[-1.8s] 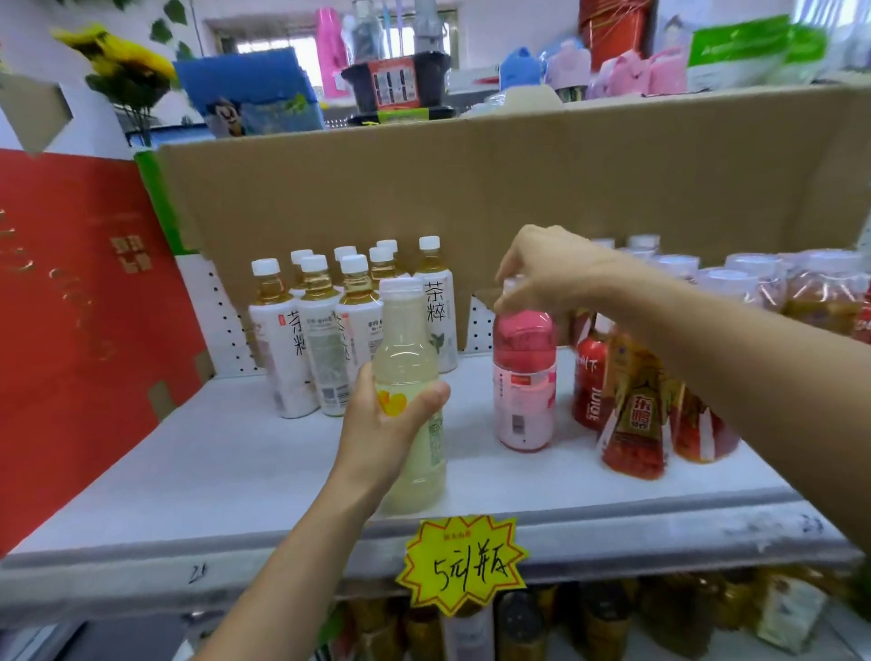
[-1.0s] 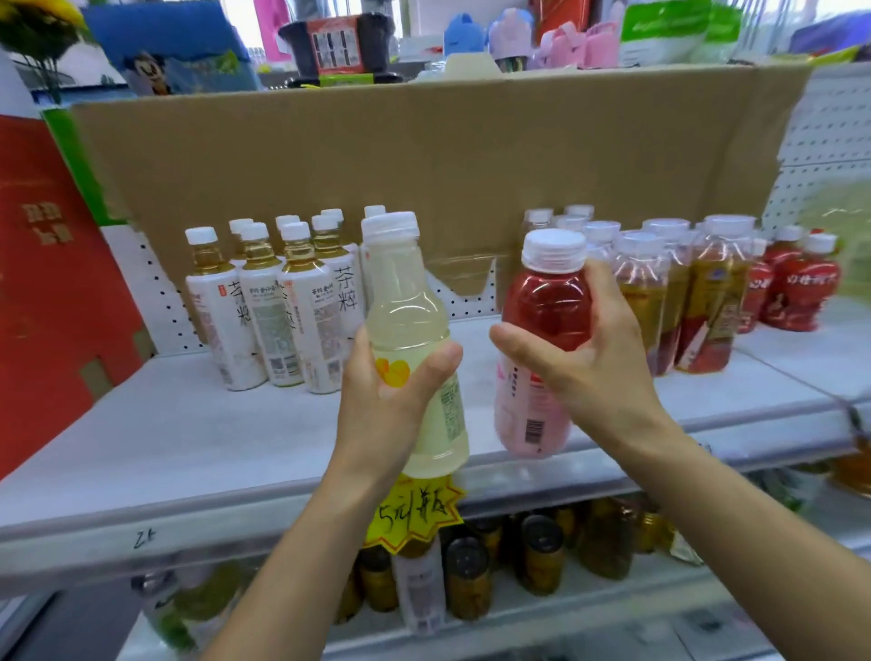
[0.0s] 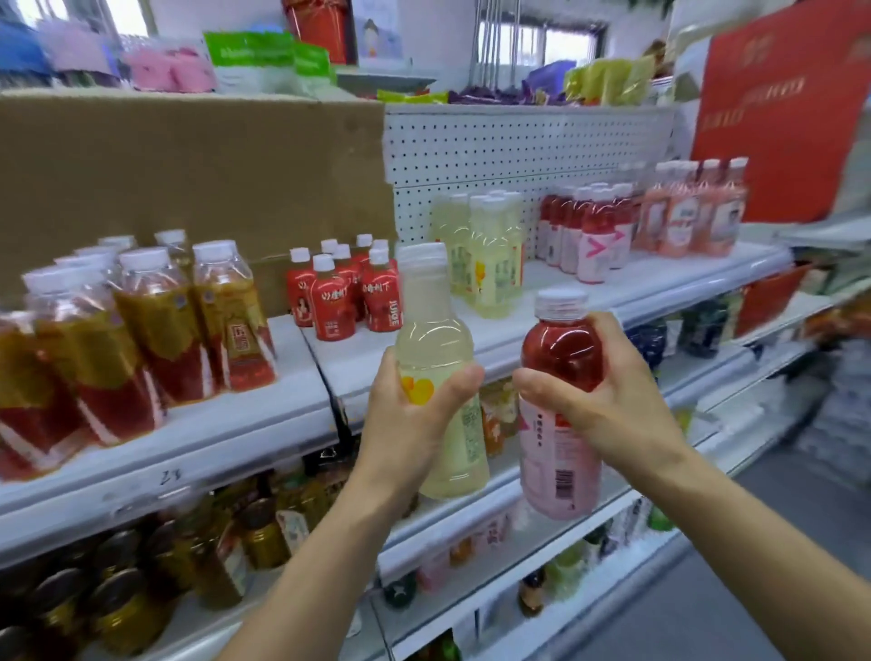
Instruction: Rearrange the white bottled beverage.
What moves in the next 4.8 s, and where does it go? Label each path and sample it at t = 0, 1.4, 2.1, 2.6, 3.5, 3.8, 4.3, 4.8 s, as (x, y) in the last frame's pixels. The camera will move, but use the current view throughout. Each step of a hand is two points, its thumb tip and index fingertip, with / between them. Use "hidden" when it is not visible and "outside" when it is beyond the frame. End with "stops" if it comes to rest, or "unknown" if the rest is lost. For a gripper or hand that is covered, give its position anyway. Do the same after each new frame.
pale yellow drink bottle: (438, 375) (489, 267) (474, 278) (482, 276) (482, 276) (482, 276) hidden hidden
red drink bottle with pink label: (561, 406) (671, 223) (654, 226) (667, 219) hidden hidden hidden hidden
orange energy drink bottle: hidden hidden hidden hidden (173, 325) (173, 325) (172, 325) (190, 309)
orange energy drink bottle: (235, 316) (235, 316) (235, 316) (235, 316) (235, 316) (235, 316) (235, 315) (248, 301)
left hand: (488, 368)/(445, 335) (557, 268)/(536, 217) (557, 264)/(521, 227) (565, 289)/(543, 271) (346, 306)/(309, 271) (347, 288)/(313, 255) (185, 268)/(173, 231) (188, 278)/(200, 256)
right hand: (516, 377)/(545, 328) (642, 217)/(661, 196) (626, 234)/(643, 203) (596, 292)/(580, 275) (378, 301)/(382, 250) (365, 271)/(372, 231) (211, 299)/(188, 231) (226, 289)/(215, 230)

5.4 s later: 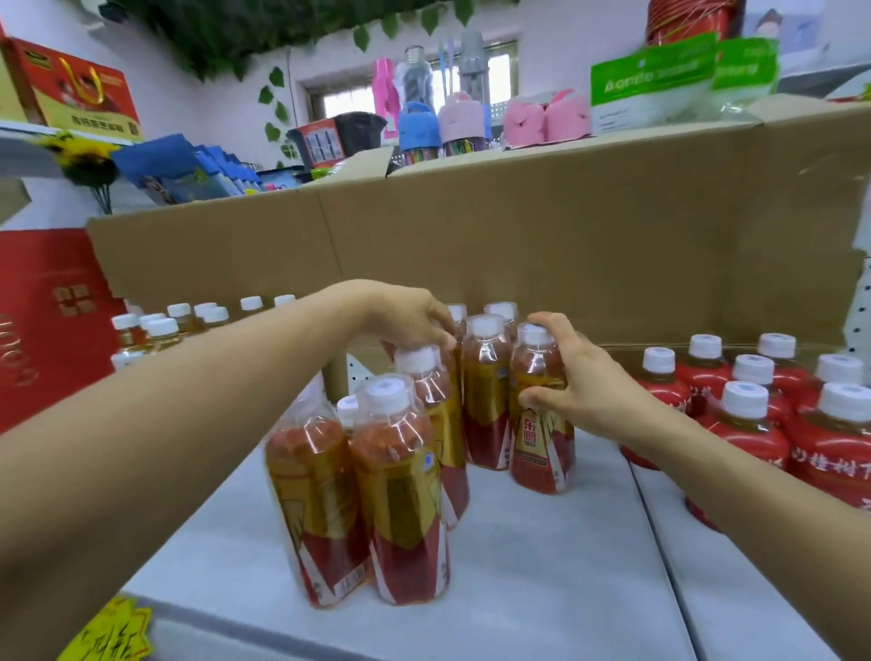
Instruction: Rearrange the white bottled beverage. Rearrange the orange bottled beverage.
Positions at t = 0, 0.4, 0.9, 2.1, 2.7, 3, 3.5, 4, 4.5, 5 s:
white-label tea bottle: hidden hidden (231, 376) (231, 376) (231, 376) (231, 376) (231, 376) (231, 376) (231, 379) (253, 390)
orange energy drink bottle: (317, 493) (317, 493) (386, 491) (411, 486) (411, 486) (408, 495) (303, 516) hidden hidden hidden
orange energy drink bottle: (400, 491) (400, 491) (476, 480) (493, 456) (493, 456) (493, 456) (493, 456) hidden hidden hidden
orange energy drink bottle: (434, 429) (417, 415) hidden hidden hidden hidden hidden hidden hidden hidden
small red juice bottle: (348, 413) (348, 413) (348, 413) (320, 559) (720, 559) (743, 531) hidden hidden hidden hidden
left hand: (453, 343)/(457, 332) (380, 339)/(398, 336) (412, 440)/(426, 382) (329, 474)/(323, 477) (459, 504)/(358, 440) (439, 501)/(368, 420) (222, 548)/(212, 463) (197, 426)/(157, 376) (181, 342)/(179, 314) (197, 346)/(210, 321)
right hand: (518, 395)/(526, 318) (437, 334)/(451, 282) (421, 425)/(437, 357) (410, 586)/(422, 508) (652, 587)/(723, 509) (686, 529)/(792, 453) (190, 519)/(200, 457) (192, 417)/(228, 379) (202, 327)/(214, 326) (252, 328)/(272, 324)

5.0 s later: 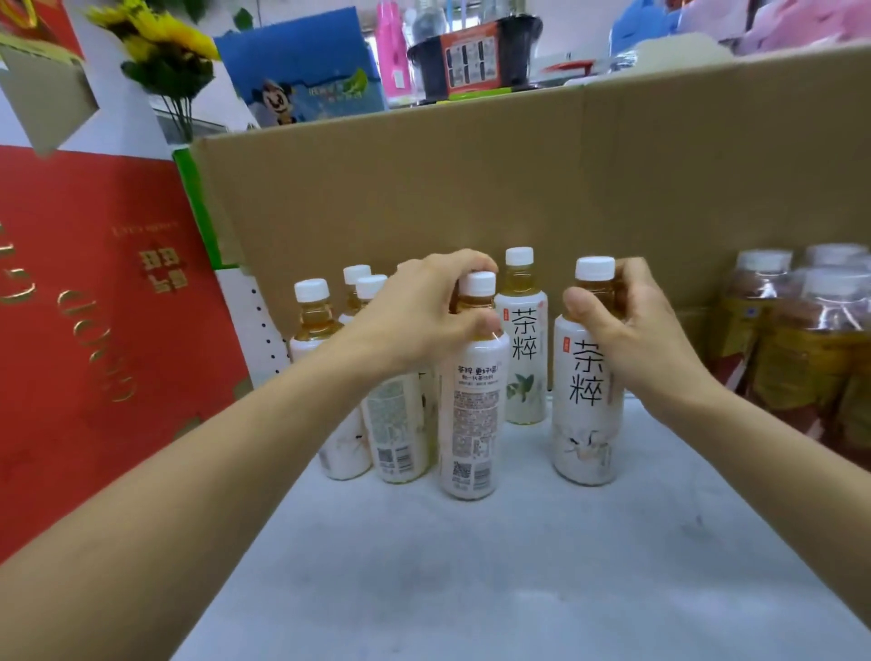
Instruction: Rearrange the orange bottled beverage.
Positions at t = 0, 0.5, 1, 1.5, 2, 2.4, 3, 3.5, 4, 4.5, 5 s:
white-label tea bottle: (472, 388) (473, 368) (470, 377) (471, 367) (471, 367) (471, 367) (471, 367) (471, 367) hidden hidden hidden
white-label tea bottle: (588, 375) (545, 363) (543, 363) (538, 363) (514, 366) stops
white-label tea bottle: (393, 402) (393, 402) (393, 402) (393, 402) (396, 413) (435, 409) (586, 401) (567, 392) (554, 388) (553, 388) (544, 394)
white-label tea bottle: (327, 382) (327, 382) (327, 382) (327, 382) (327, 382) (327, 382) (327, 382) (327, 382) (327, 382) (325, 379) (384, 434)
white-label tea bottle: hidden hidden hidden (417, 357) (417, 357) (417, 357) (420, 359) (442, 403) (469, 390) stops
left hand: (500, 314)/(501, 278) (492, 299)/(476, 262) (482, 299)/(495, 288) (452, 253)/(446, 215) (379, 333)/(427, 294) (442, 281)/(450, 253) (421, 277)/(416, 260) (457, 296)/(452, 274) (504, 471)/(463, 371) (374, 379)/(292, 343) (424, 499)/(411, 430)
right hand: (570, 285)/(584, 279) (523, 282)/(541, 274) (523, 284)/(534, 275) (517, 284)/(528, 284) (467, 325)/(492, 254) (415, 389)/(428, 338) (556, 383)/(578, 320) (540, 400)/(572, 312) (532, 454)/(554, 370) (526, 461)/(565, 357) (509, 436)/(536, 349)

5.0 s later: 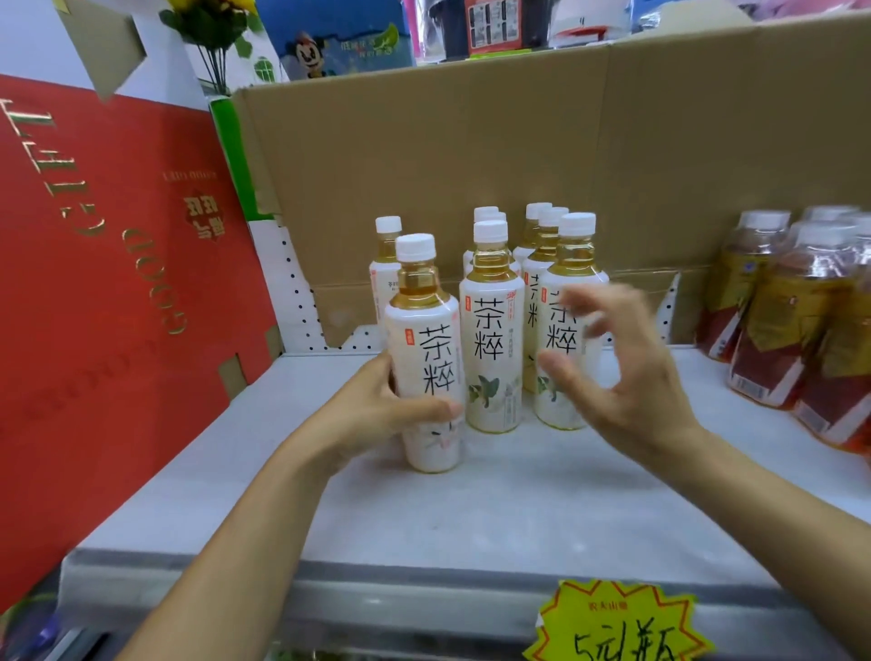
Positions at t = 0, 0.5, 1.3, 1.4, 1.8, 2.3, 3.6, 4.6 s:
white-label tea bottle: (423, 357) (557, 372) (637, 355) (635, 354) (632, 358) (606, 355) (681, 357) (681, 357)
white-label tea bottle: (386, 286) (395, 299) (433, 314) (434, 317) (421, 334) (496, 366) (745, 236) (745, 236)
left hand: (457, 413)/(445, 357) (416, 324)/(377, 299) (444, 381)/(429, 344) (461, 390)/(432, 336) (450, 391)/(434, 341) (550, 441)/(507, 357) outside outside
right hand: (538, 349)/(562, 279) (521, 429)/(549, 348) (596, 419)/(623, 361) (594, 419)/(620, 360) (590, 433)/(618, 365) (567, 438)/(591, 368) outside outside

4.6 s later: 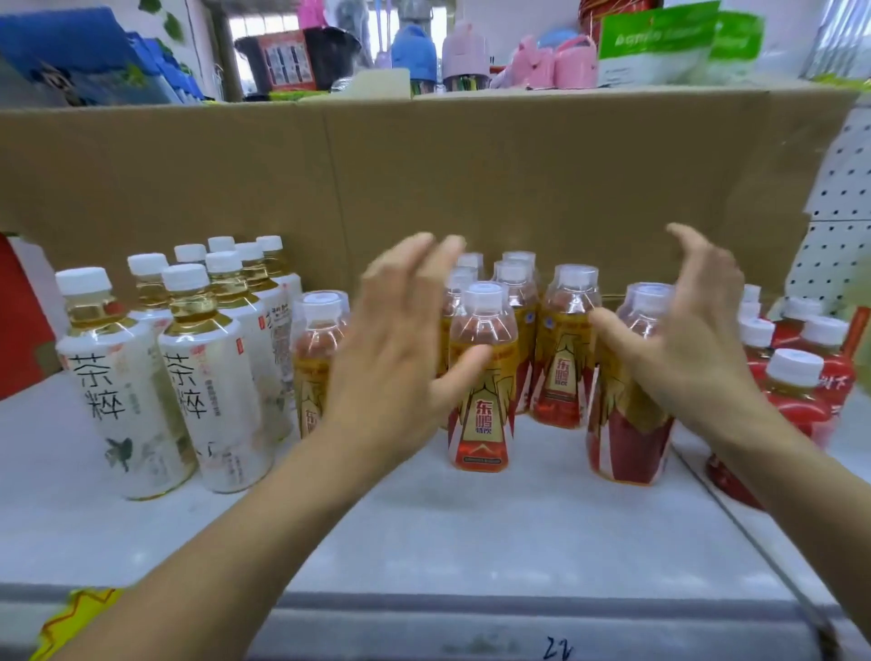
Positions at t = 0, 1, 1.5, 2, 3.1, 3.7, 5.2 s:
orange energy drink bottle: (321, 375) (321, 375) (321, 375) (321, 375) (321, 375) (321, 375) (407, 412)
orange energy drink bottle: (636, 388) (636, 388) (636, 388) (636, 388) (573, 382) (548, 374) (549, 379)
orange energy drink bottle: (566, 348) (566, 348) (566, 348) (566, 348) (566, 348) (566, 348) (604, 424)
orange energy drink bottle: (455, 313) (465, 351) (453, 348) (460, 343) hidden (458, 293) hidden
left hand: (490, 341)/(445, 233) (494, 309)/(455, 265) (456, 317)/(467, 276) (475, 311)/(478, 263) (522, 322)/(502, 280) (514, 399)/(467, 341) (457, 434)/(397, 368)
right hand: (593, 312)/(665, 231) (504, 275)/(516, 259) (535, 294)/(505, 290) (522, 307)/(499, 280) (569, 338)/(542, 305) (523, 413)/(556, 357) (552, 474)/(596, 403)

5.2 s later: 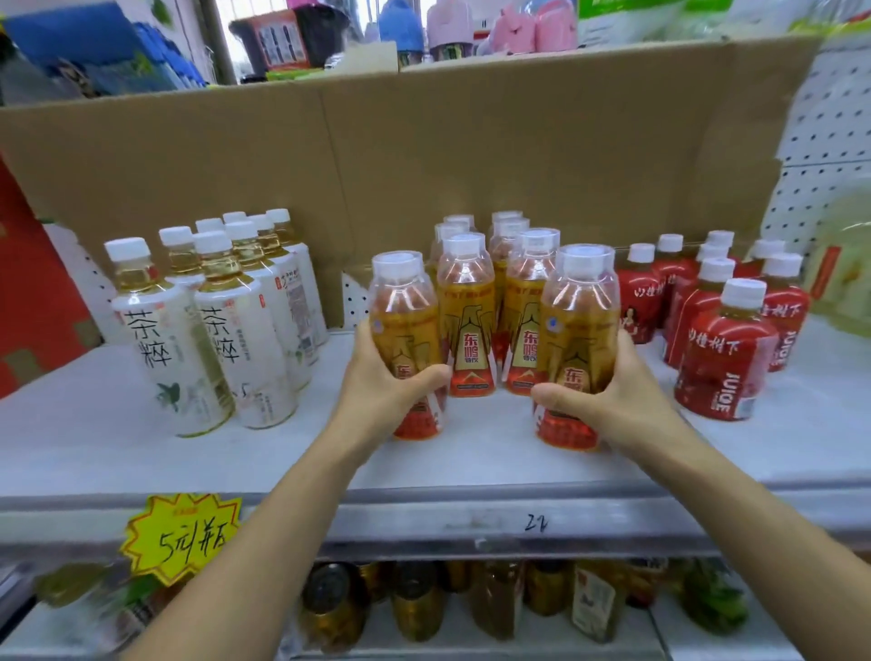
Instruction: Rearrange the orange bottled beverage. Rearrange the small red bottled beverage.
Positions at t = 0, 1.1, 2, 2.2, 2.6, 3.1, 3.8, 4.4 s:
orange energy drink bottle: (408, 348) (453, 346) (451, 342) (451, 342) (451, 342) (451, 342) (451, 342) hidden
orange energy drink bottle: (576, 348) (545, 349) (552, 337) stops
small red juice bottle: (727, 352) (727, 352) (727, 352) (727, 352) (689, 339) (644, 325) stops
small red juice bottle: (697, 313) (697, 313) (697, 313) (697, 313) (697, 313) (697, 313) (667, 347) (660, 347)
small red juice bottle: (778, 311) (778, 311) (778, 311) (778, 311) (774, 318) (846, 314) outside outside
small red juice bottle: hidden hidden (785, 287) (785, 287) (785, 287) (785, 287) (783, 295) (814, 303)
left hand: (452, 364)/(398, 314) (499, 397)/(436, 340) outside/(781, 353) (827, 357)/(754, 273) (720, 317)/(694, 255) (732, 270)/(706, 223) (721, 294)/(713, 301) (660, 264)/(656, 260)
right hand: (531, 390)/(570, 333) (519, 425)/(547, 361) outside outside/(857, 335) (751, 284)/(743, 251) (800, 266)/(795, 258) (804, 251)/(778, 255) (719, 265)/(693, 259)

